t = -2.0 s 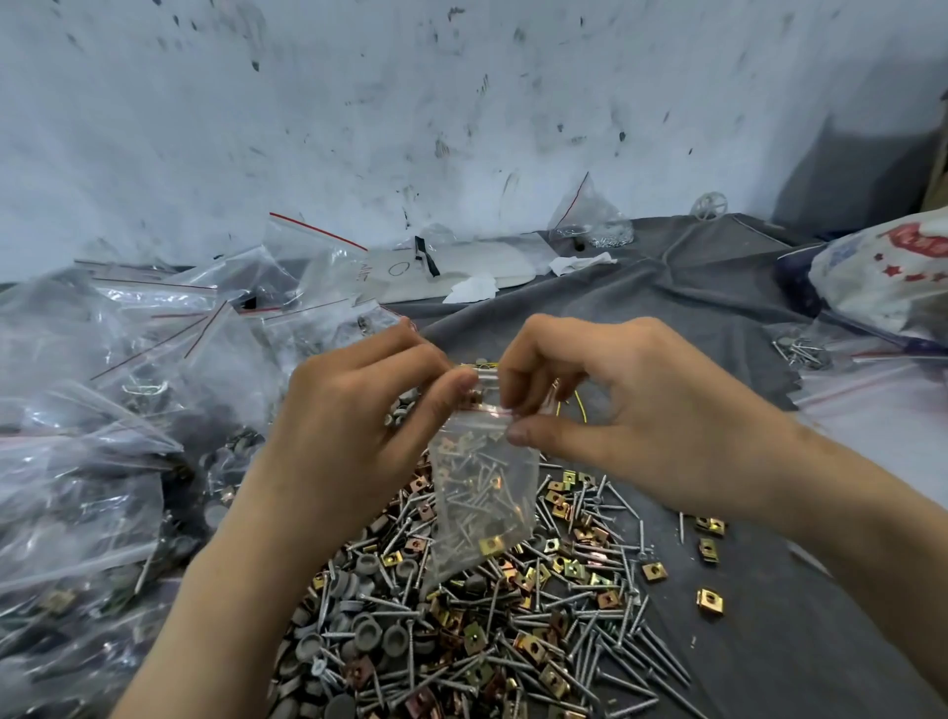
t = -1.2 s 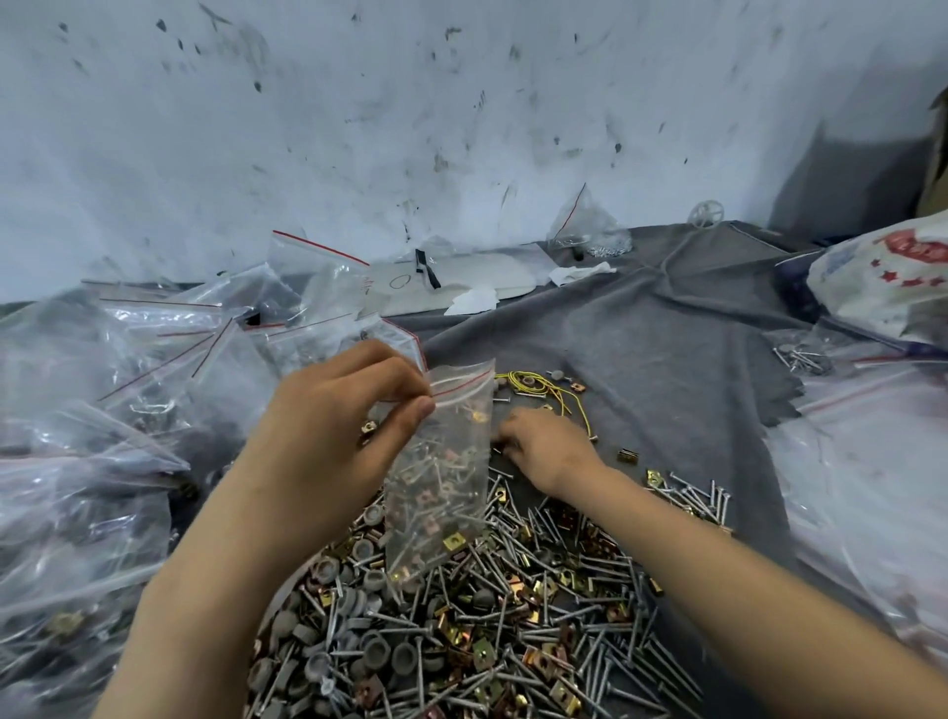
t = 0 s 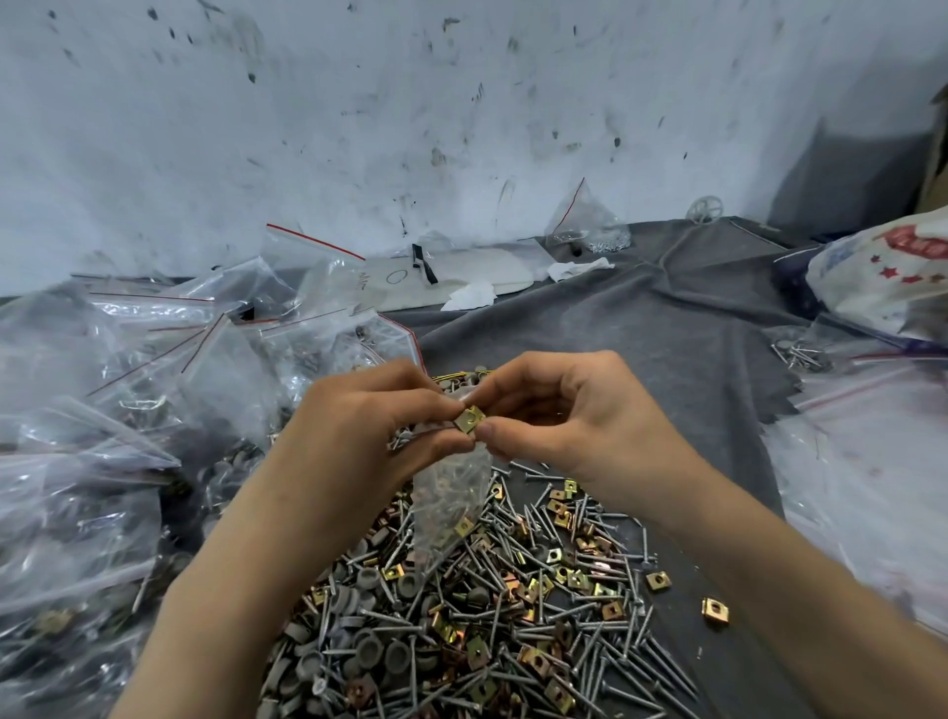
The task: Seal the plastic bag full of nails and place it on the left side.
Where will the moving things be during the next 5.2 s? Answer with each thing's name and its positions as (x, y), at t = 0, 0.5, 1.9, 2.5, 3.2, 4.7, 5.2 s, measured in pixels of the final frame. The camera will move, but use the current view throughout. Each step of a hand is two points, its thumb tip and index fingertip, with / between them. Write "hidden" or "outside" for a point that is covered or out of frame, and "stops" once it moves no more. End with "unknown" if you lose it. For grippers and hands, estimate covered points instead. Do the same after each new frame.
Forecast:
small zip bag with red stripe, holding hardware: (447, 492) (446, 502) (445, 491) (481, 520) (471, 485) (339, 430) (359, 426)
square brass clip nut: (470, 420) (475, 441) (437, 401) (481, 413) hidden hidden hidden
left hand: (475, 452)/(468, 430) (489, 460)/(477, 453) (436, 407)/(450, 389) (477, 414)/(482, 408) (474, 420)/(455, 434) (311, 374)/(323, 381) (336, 383)/(352, 387)
right hand: (469, 439)/(465, 414) (490, 463)/(467, 439) (508, 410)/(508, 400) (498, 418)/(477, 410) (545, 355)/(537, 347) (449, 387)/(437, 384) (404, 316)/(390, 305)

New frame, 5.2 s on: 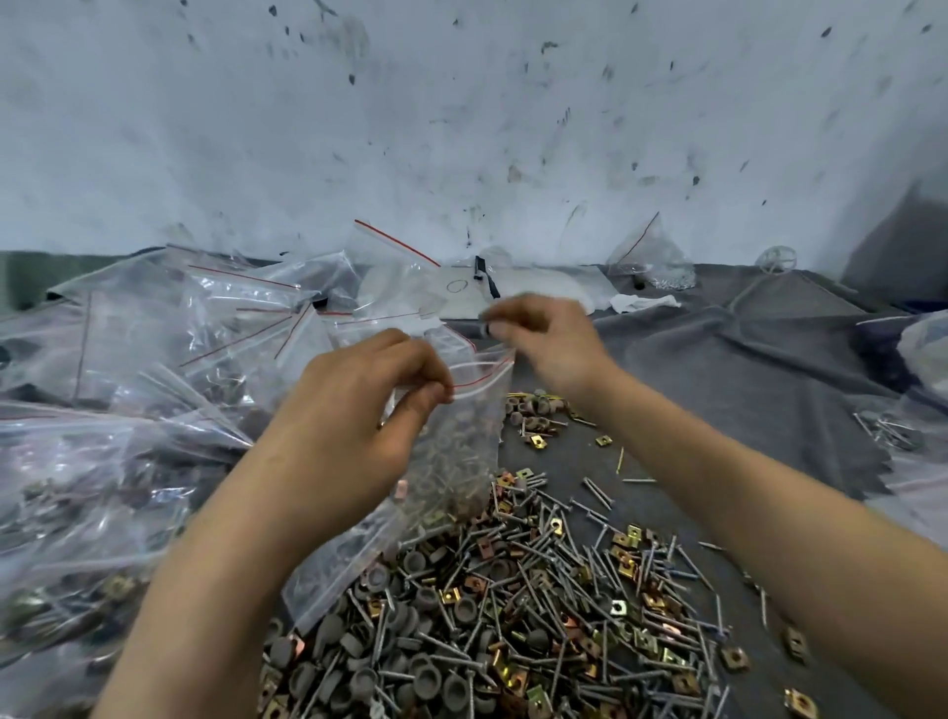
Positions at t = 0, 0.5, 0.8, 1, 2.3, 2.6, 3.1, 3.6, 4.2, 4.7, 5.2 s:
small zip bag with red stripe, holding hardware: (453, 442) (433, 437) (410, 431) (412, 435) (437, 439) (432, 435) (441, 434) (442, 434) (439, 435) (403, 403) (399, 415)
left hand: (435, 394)/(450, 400) (420, 373)/(435, 385) (388, 366)/(405, 374) (393, 366)/(406, 375) (426, 376)/(444, 389) (418, 376)/(434, 387) (427, 380)/(438, 394) (428, 370)/(438, 386) (419, 376)/(432, 389) (329, 320)/(359, 336) (314, 313)/(339, 325)
right hand: (488, 332)/(477, 318) (505, 379)/(489, 374) (479, 432)/(464, 430) (489, 431)/(464, 430) (494, 328)/(491, 321) (488, 449)/(474, 438) (467, 319)/(489, 300) (471, 457)/(466, 456) (458, 488)/(463, 481) (458, 428)/(447, 429) (442, 427)/(425, 432)

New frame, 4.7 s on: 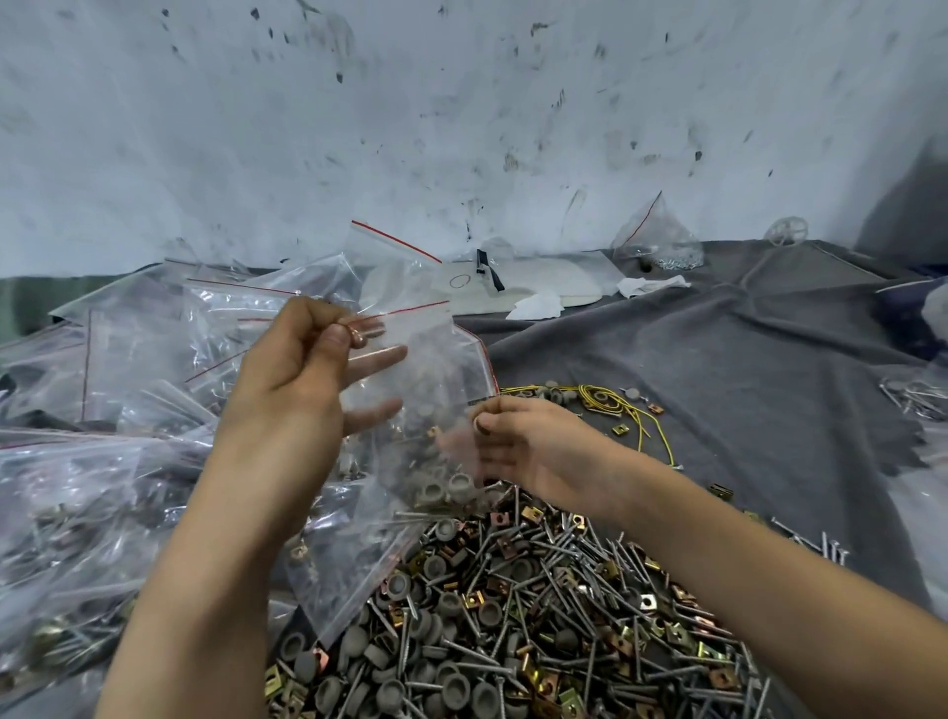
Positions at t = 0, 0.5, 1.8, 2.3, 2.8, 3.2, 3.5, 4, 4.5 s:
small zip bag with red stripe, holding hardware: (415, 403) (411, 417) (438, 423) (454, 429) (455, 430) (466, 444) (488, 455) (538, 490) (545, 519)
left hand: (333, 323)/(364, 338) (316, 316)/(343, 327) (402, 347)/(426, 354) (424, 355)/(443, 370) (428, 352)/(444, 362) (458, 373)/(475, 383) (467, 366)/(488, 379) (516, 406)/(550, 316) (564, 443)/(611, 358)
right hand: (472, 425)/(462, 427) (457, 426)/(439, 433) (477, 420)/(477, 417) (523, 318)/(504, 315) (481, 492)/(479, 479) (488, 327)/(493, 330) (532, 388)/(535, 384) (591, 410)/(586, 376) (565, 453)/(556, 448)

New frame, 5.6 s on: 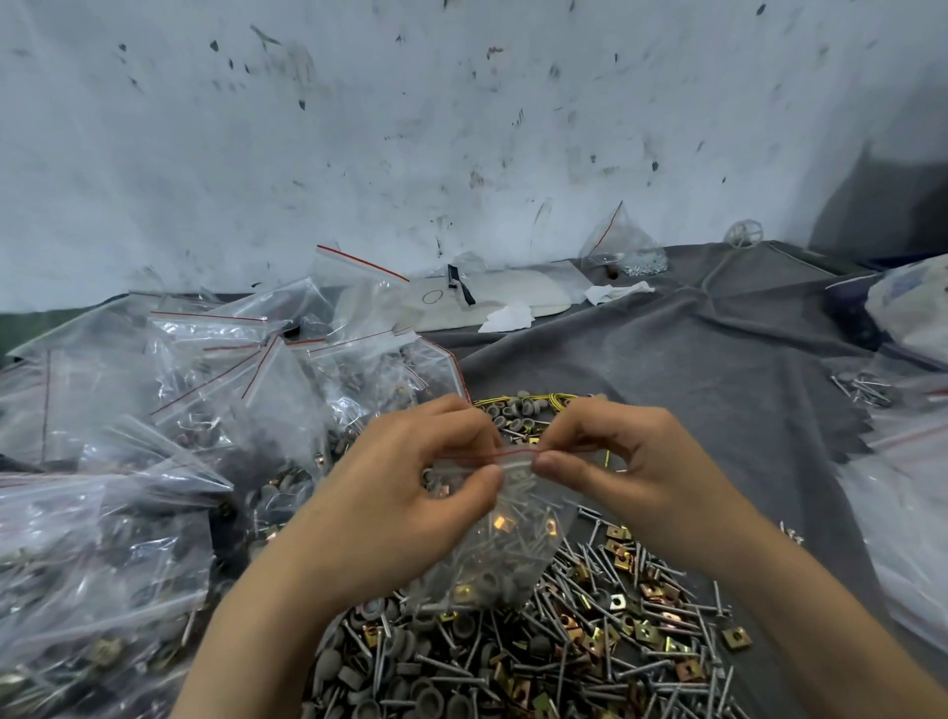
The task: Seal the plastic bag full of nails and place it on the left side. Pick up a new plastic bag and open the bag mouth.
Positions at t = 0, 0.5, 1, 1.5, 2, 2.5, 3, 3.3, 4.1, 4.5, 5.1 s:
small zip bag with red stripe, holding hardware: (492, 531) (497, 538) (501, 537) (509, 557) hidden hidden hidden hidden hidden hidden hidden
large clear plastic bag: hidden hidden hidden hidden hidden hidden hidden outside (837, 615) (898, 644) (909, 664)
left hand: (511, 469)/(496, 488) (529, 473)/(493, 498) (529, 468)/(464, 507) (531, 481)/(442, 515) (294, 312)/(301, 319) (742, 557)/(734, 473) (663, 591)/(687, 524) (652, 579)/(686, 529) (609, 562)/(630, 557) (708, 629)/(709, 636) (720, 646)/(724, 658)
right hand: (525, 465)/(534, 467) (523, 463)/(601, 488) (555, 452)/(615, 483) (562, 463)/(572, 501) (775, 486)/(777, 480) (919, 473)/(931, 456) (928, 510)/(910, 490) outside (742, 714)/(701, 688) (713, 578)/(726, 623) (703, 629)/(695, 634)

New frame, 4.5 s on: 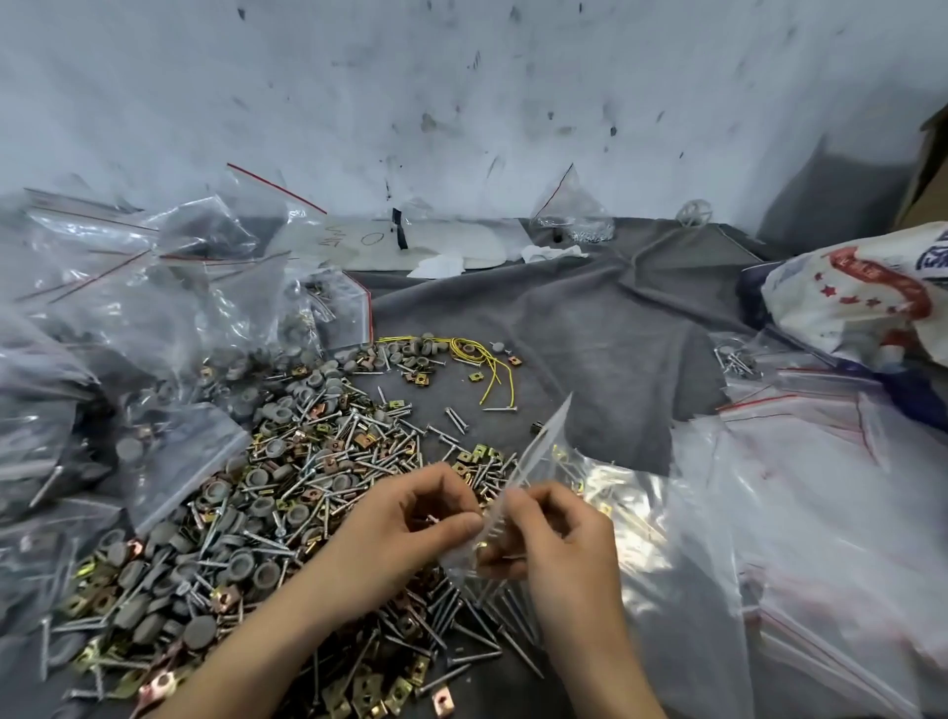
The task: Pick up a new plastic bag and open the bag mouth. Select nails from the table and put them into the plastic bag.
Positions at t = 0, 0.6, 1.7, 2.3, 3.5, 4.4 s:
large clear plastic bag: (619, 541) (625, 556) (523, 392) (333, 279) (409, 314) (409, 259)
left hand: (484, 524)/(477, 527) (490, 538)/(484, 543) (393, 418)/(410, 438) (261, 315)/(288, 315) (323, 293)/(329, 325) (339, 246)/(364, 243)
right hand: (501, 487)/(498, 520) (484, 526)/(476, 528) (628, 402)/(612, 434) (502, 484)/(501, 453) (491, 422)/(488, 412) (504, 330)/(502, 335)

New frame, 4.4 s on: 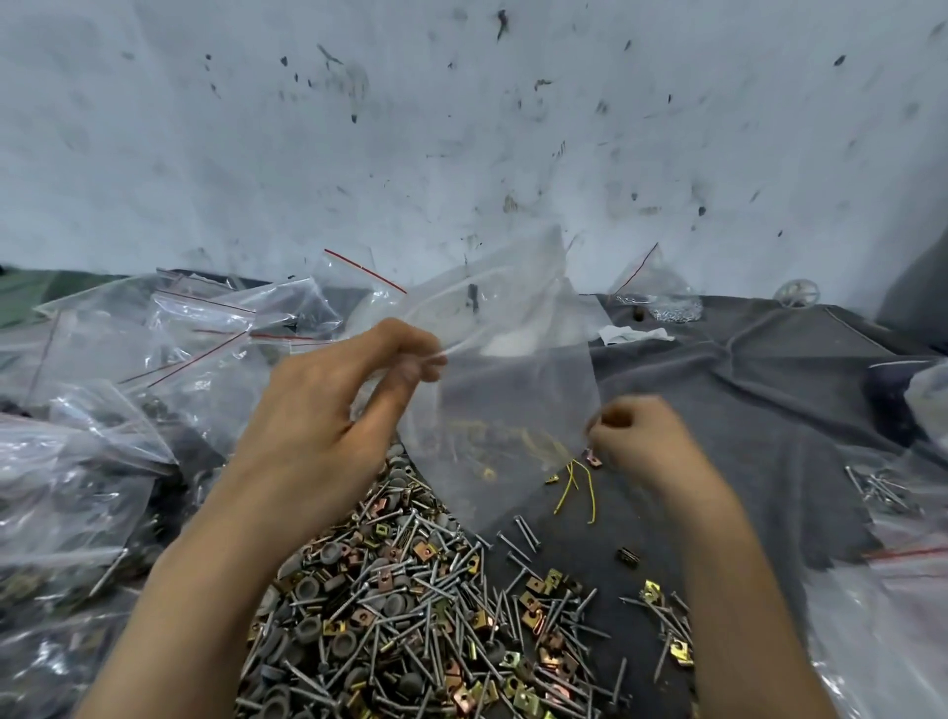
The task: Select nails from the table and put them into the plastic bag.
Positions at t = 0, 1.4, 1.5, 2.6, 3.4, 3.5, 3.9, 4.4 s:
large clear plastic bag: (496, 378) (491, 376) (495, 377) (501, 375) (530, 409) (532, 410) (484, 373) (497, 375)
steel nails: hidden (528, 477) (545, 456) hidden (580, 317) (584, 330) hidden hidden
left hand: (422, 362)/(448, 358) (411, 362)/(439, 365) (422, 362)/(448, 369) (423, 364)/(454, 362) (477, 401)/(506, 403) (483, 404)/(510, 404) (422, 368)/(458, 361) (437, 378)/(472, 370)
right hand: (587, 433)/(585, 439) (535, 493)/(526, 495) (533, 488)/(525, 469) (521, 549)/(521, 532) (578, 327)/(569, 319) (581, 328)/(570, 313) (578, 381)/(573, 390) (497, 552)/(494, 520)

